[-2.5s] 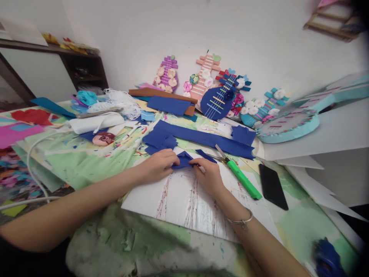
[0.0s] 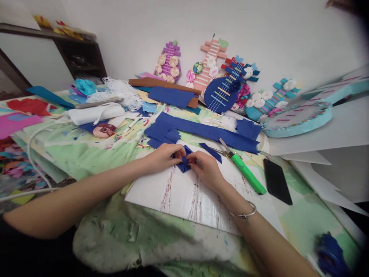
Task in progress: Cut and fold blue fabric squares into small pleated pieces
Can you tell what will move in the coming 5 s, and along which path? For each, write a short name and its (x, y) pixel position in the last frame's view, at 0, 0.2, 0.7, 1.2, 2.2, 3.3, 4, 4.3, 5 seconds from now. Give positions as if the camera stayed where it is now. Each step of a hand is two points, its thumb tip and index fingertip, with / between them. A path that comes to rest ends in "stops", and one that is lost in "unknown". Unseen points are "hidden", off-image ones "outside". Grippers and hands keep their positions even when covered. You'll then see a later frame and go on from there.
left hand: (182, 162)/(184, 160) (182, 161)/(184, 160) (182, 161)/(184, 161) (182, 161)/(183, 161) (177, 175)/(184, 176) (174, 172)/(189, 173) (174, 172)/(187, 176) (174, 171)/(187, 174) (174, 170)/(184, 173)
right hand: (192, 164)/(186, 161) (192, 164)/(186, 162) (191, 164)/(185, 164) (191, 163)/(184, 165) (192, 164)/(183, 161) (192, 164)/(184, 162) (194, 166)/(187, 158) (203, 163)/(192, 158) (194, 168)/(186, 171)

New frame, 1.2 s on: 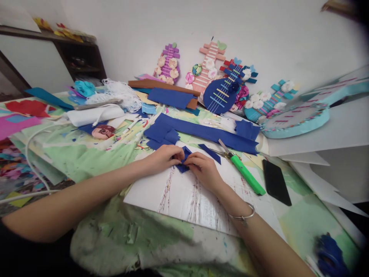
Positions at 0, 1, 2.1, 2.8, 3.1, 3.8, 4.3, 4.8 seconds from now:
left hand: (181, 162)/(183, 162) (176, 176)/(184, 177) (174, 173)/(188, 173) (174, 173)/(186, 177) (173, 172)/(186, 175) (173, 171)/(183, 174) (173, 172)/(183, 171) (169, 175)/(178, 169)
right hand: (190, 164)/(183, 166) (191, 165)/(182, 161) (192, 165)/(183, 162) (193, 167)/(186, 159) (202, 164)/(191, 159) (193, 168)/(185, 172) (194, 176)/(183, 175) (192, 177)/(185, 177)

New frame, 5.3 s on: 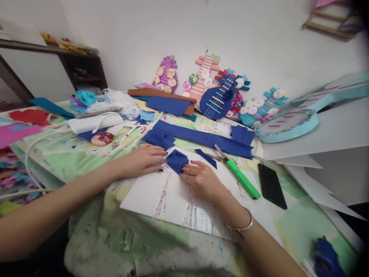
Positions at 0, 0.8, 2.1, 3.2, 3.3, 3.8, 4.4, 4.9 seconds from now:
small folded blue fabric piece: (177, 161) (188, 155) (183, 156) (179, 159) (179, 159) (178, 158) stops
gold-handled scissors: (221, 159) (221, 159) (221, 159) hidden hidden (226, 159) (226, 161) (224, 146)
long green lighter: (241, 178) (241, 178) (241, 178) (241, 178) (241, 178) (242, 180) (238, 181) (252, 189)
left hand: (161, 169)/(166, 164) (175, 170)/(184, 169) (177, 160)/(175, 162) (180, 155)/(177, 150) (180, 156)/(177, 149) (180, 154)/(176, 151) (183, 151)/(182, 149) (181, 150)/(180, 145)
right hand: (188, 181)/(181, 182) (194, 172)/(185, 172) (195, 165)/(188, 160) (206, 151)/(202, 150) (219, 151)/(214, 149) (241, 162)/(233, 160) (233, 165)/(232, 165) (224, 156)/(223, 149)

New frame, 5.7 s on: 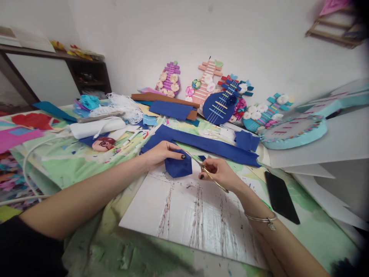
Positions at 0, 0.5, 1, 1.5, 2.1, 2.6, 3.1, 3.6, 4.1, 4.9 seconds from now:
right hand: (196, 175)/(206, 175) (193, 177)/(203, 176) (194, 177)/(202, 176) (194, 176)/(202, 176) (194, 177)/(201, 176) (199, 173)/(202, 174) (197, 174)/(200, 177) (197, 175)/(200, 177) (196, 175)/(199, 178) (200, 171)/(202, 174)

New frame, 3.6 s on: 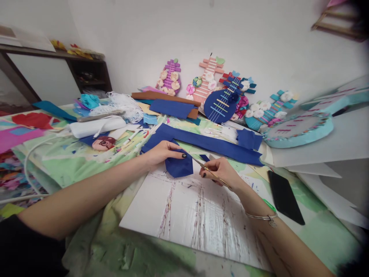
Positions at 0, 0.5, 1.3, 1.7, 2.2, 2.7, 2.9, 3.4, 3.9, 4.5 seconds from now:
small folded blue fabric piece: (179, 165) (179, 163) (179, 163) (179, 161) (179, 159) (185, 161) (188, 161) (187, 162) (190, 165) (190, 164)
gold-handled scissors: (205, 168) (206, 166) (209, 164) (212, 157) (221, 160) (230, 163) stops
left hand: (186, 156)/(188, 153) (185, 156)/(188, 153) (185, 156)/(189, 152) (185, 154)/(187, 151) (186, 150)/(187, 147) (189, 151)/(188, 151) (185, 154)/(185, 150) (180, 158)/(179, 154) (178, 165)/(182, 167) (181, 165)/(182, 167)
right hand: (198, 174)/(201, 176) (197, 174)/(201, 176) (201, 169)/(204, 173) (203, 160)/(206, 162) (226, 155)/(220, 154) (193, 166)/(200, 162) (198, 169)/(198, 165) (199, 170)/(195, 166) (199, 171)/(196, 166) (200, 170)/(193, 170)

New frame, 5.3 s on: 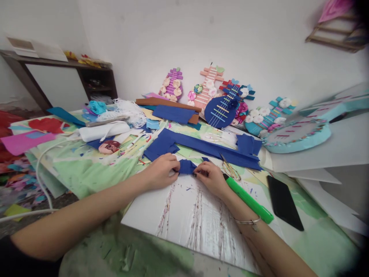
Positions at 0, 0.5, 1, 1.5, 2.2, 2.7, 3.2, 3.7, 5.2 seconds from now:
left hand: (177, 171)/(178, 172) (176, 170)/(177, 172) (176, 171)/(177, 172) (176, 170)/(175, 172) (176, 170)/(177, 171) (182, 172)/(185, 176) (182, 175)/(187, 177) (177, 173)/(177, 176) (172, 171)/(176, 176)
right hand: (197, 173)/(193, 173) (195, 173)/(195, 174) (196, 172)/(196, 175) (196, 172)/(197, 176) (196, 172)/(197, 176) (195, 172)/(197, 176) (193, 172)/(188, 176) (197, 173)/(194, 180) (202, 173)/(198, 180)

